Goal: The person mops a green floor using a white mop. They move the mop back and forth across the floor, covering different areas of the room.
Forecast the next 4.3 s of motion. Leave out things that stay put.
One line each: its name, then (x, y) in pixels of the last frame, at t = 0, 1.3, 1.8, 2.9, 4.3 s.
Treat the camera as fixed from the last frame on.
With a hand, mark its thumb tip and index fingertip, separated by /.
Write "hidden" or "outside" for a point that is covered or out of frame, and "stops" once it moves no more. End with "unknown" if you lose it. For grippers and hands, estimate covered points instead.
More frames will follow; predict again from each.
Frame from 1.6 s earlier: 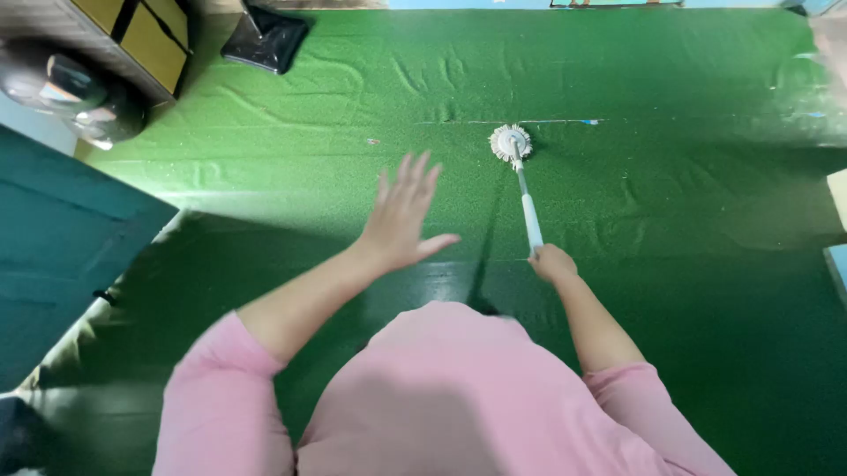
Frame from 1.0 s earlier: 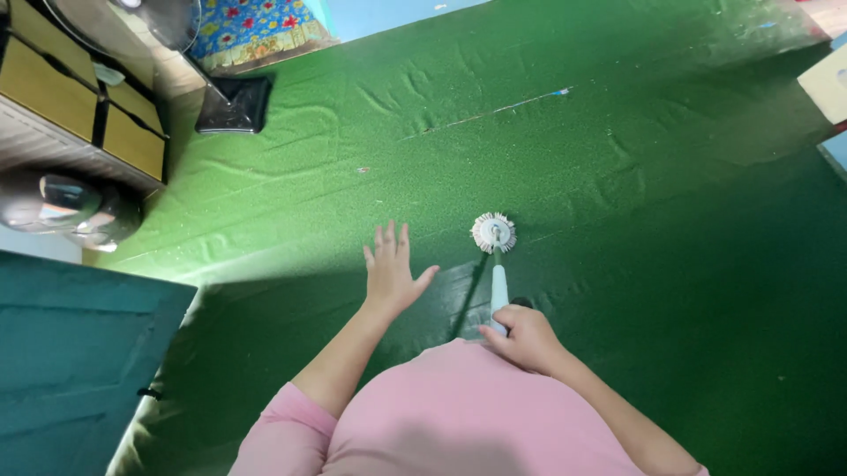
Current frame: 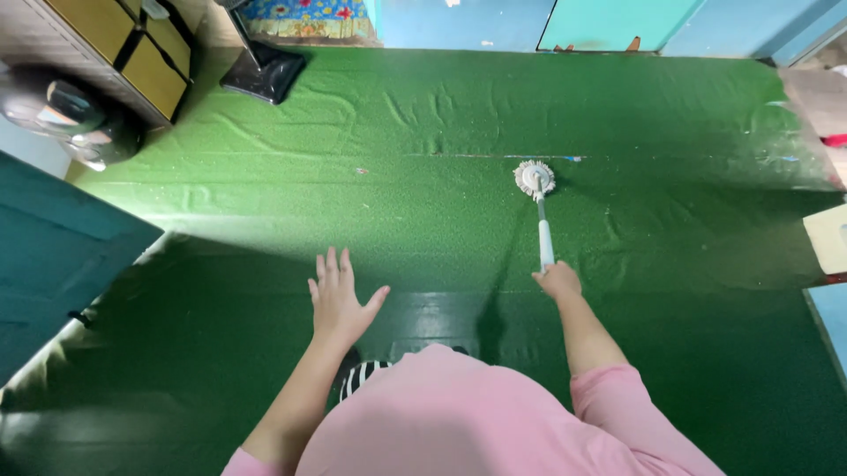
white spin mop: (543, 221) (427, 244) (526, 181) (471, 258) (567, 213)
left hand: (386, 292)/(344, 252) (363, 267)/(347, 217) (375, 277)/(335, 244) (403, 291)/(399, 238) (439, 231)/(422, 189)
right hand: (534, 276)/(547, 278) (403, 303)/(418, 311) (530, 231)/(539, 229) (436, 324)/(449, 334) (539, 264)/(545, 268)

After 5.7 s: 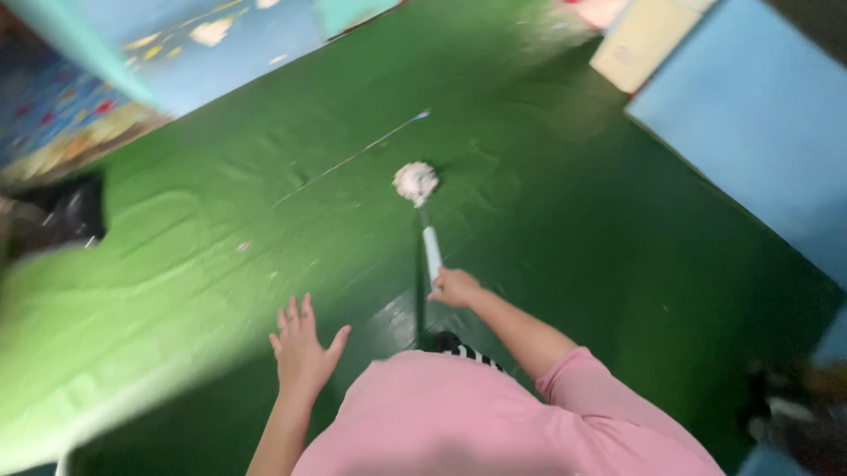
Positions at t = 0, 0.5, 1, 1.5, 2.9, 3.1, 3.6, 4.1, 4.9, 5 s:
white spin mop: (429, 229) (422, 191) (387, 248) (342, 330) (346, 265) (366, 290) (446, 401) outside (400, 293) (396, 299)
left hand: (347, 331)/(304, 298) (340, 397)/(282, 399) (337, 429)/(278, 433) (312, 428)/(273, 388) outside outside outside outside outside outside
right hand: (433, 298)/(440, 291) (442, 241)/(453, 237) (399, 300)/(411, 297) (383, 389)/(390, 383) (394, 324)/(396, 316) (417, 349)/(417, 341) (511, 472)/(511, 462) outside (463, 329)/(463, 313) (457, 339)/(458, 326)

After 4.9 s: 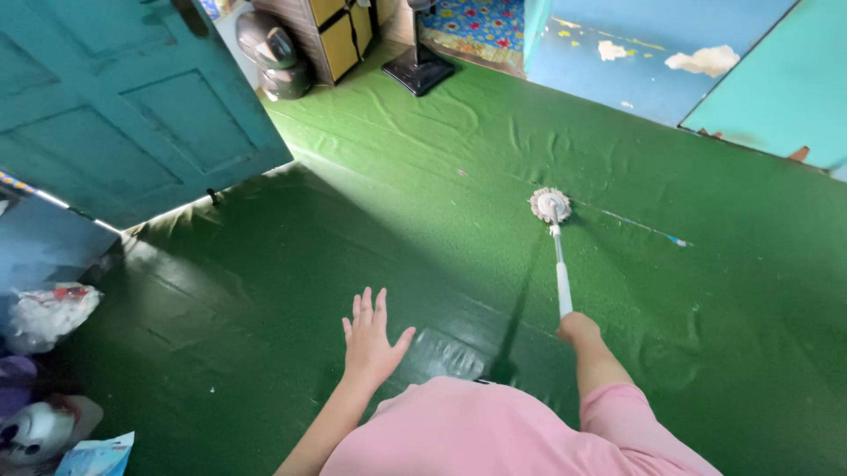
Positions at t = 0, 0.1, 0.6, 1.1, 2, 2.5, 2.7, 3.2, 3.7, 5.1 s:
white spin mop: (561, 263) (555, 261) (482, 305) (384, 368) (480, 238) (308, 335) (238, 372) (400, 340) (431, 312) (541, 251)
left hand: (411, 332)/(382, 292) (403, 331)/(373, 292) (347, 357)/(325, 312) (326, 390)/(318, 338) (200, 410)/(152, 396) (107, 438)/(72, 406) (116, 422)/(96, 380) (276, 388)/(279, 335) (350, 360)/(338, 312) (499, 291)/(494, 248)
right hand: (559, 334)/(571, 330) (547, 332)/(557, 330) (435, 368)/(446, 374) (321, 432)/(340, 447) (459, 272)/(472, 271) (248, 374)/(264, 371) (186, 420)/(204, 429) (375, 413)/(387, 423) (394, 377)/(413, 382) (516, 315)/(533, 317)

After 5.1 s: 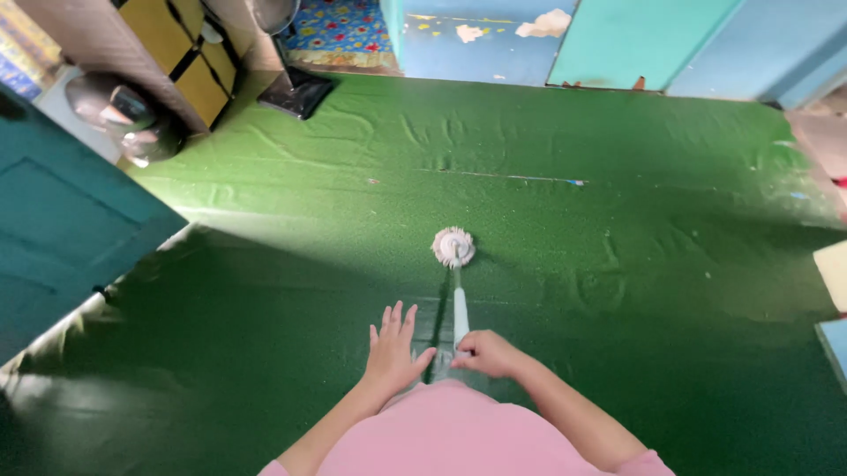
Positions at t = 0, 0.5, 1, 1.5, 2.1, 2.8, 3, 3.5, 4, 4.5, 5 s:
white spin mop: (459, 290) (412, 275) (407, 294) (457, 280) (457, 235) (464, 266) (450, 278) (419, 314) (450, 276) (487, 224) (469, 243)
left hand: (431, 352)/(411, 308) (346, 311)/(339, 268) (383, 333)/(389, 288) (388, 341)/(384, 294) (342, 353)/(309, 318) (345, 308)/(320, 270) (370, 299)/(359, 256) (402, 327)/(414, 280) (381, 314)/(374, 269) (324, 324)/(288, 297) (337, 313)/(305, 283)
right hand: (457, 367)/(474, 361) (389, 346)/(407, 347) (369, 360)/(383, 365) (444, 349)/(450, 354) (455, 287)/(469, 286) (443, 333)/(454, 333) (424, 344)/(439, 348) (401, 379)/(418, 396) (425, 345)/(444, 351) (481, 278)/(491, 280) (448, 305)/(459, 304)

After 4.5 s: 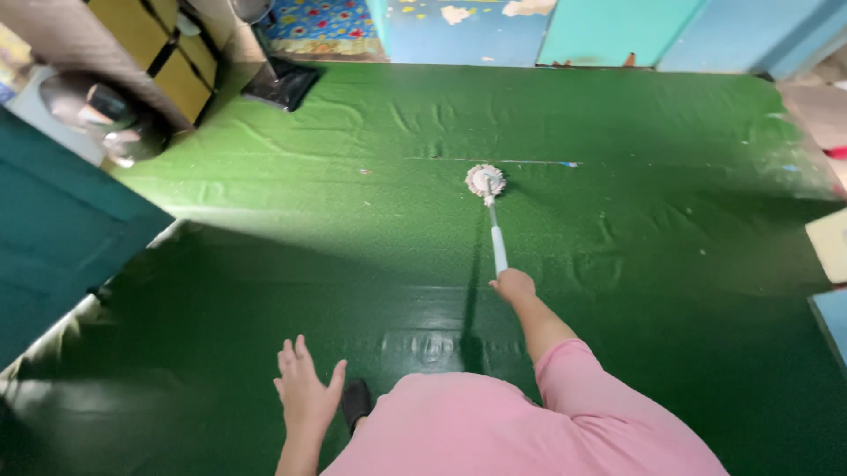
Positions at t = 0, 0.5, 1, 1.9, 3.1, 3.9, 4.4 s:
white spin mop: (495, 227) (479, 250) (439, 329) (453, 275) (422, 322) (422, 353) (458, 252)
left hand: (341, 366)/(298, 341) (353, 354)/(314, 324) (393, 329)/(385, 280) (355, 370)/(332, 324) (365, 362)/(352, 313) (403, 379)/(408, 326) (340, 364)/(306, 325)
right hand: (495, 285)/(505, 286) (465, 318)/(476, 316) (421, 400)/(449, 407) (455, 339)/(473, 348) (401, 385)/(430, 393) (410, 427)/(431, 443) (469, 308)/(483, 310)

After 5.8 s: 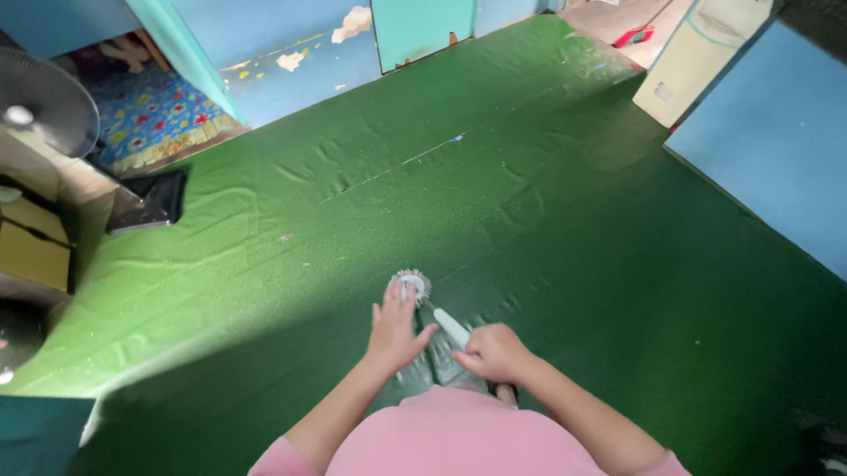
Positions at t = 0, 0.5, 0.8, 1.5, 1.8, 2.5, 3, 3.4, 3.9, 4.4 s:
white spin mop: (438, 312) (460, 293) (448, 265) (448, 234) (450, 255) (462, 287) (463, 233) (444, 227) (430, 252) (419, 323)
left hand: (435, 327)/(413, 285) (456, 317)/(431, 274) (432, 320)/(393, 290) (430, 321)/(384, 302) (428, 316)/(392, 283) (447, 320)/(421, 278) (442, 311)/(401, 286) (436, 328)/(390, 316) (424, 336)/(384, 311) (426, 371)/(412, 321)
right hand: (458, 358)/(483, 360) (490, 339)/(508, 343) (468, 298)/(482, 300) (472, 271)/(482, 272) (479, 296)/(490, 301) (481, 334)/(498, 341) (483, 274)/(495, 278) (470, 273)/(482, 270) (456, 313)/(470, 309) (442, 365)/(464, 372)

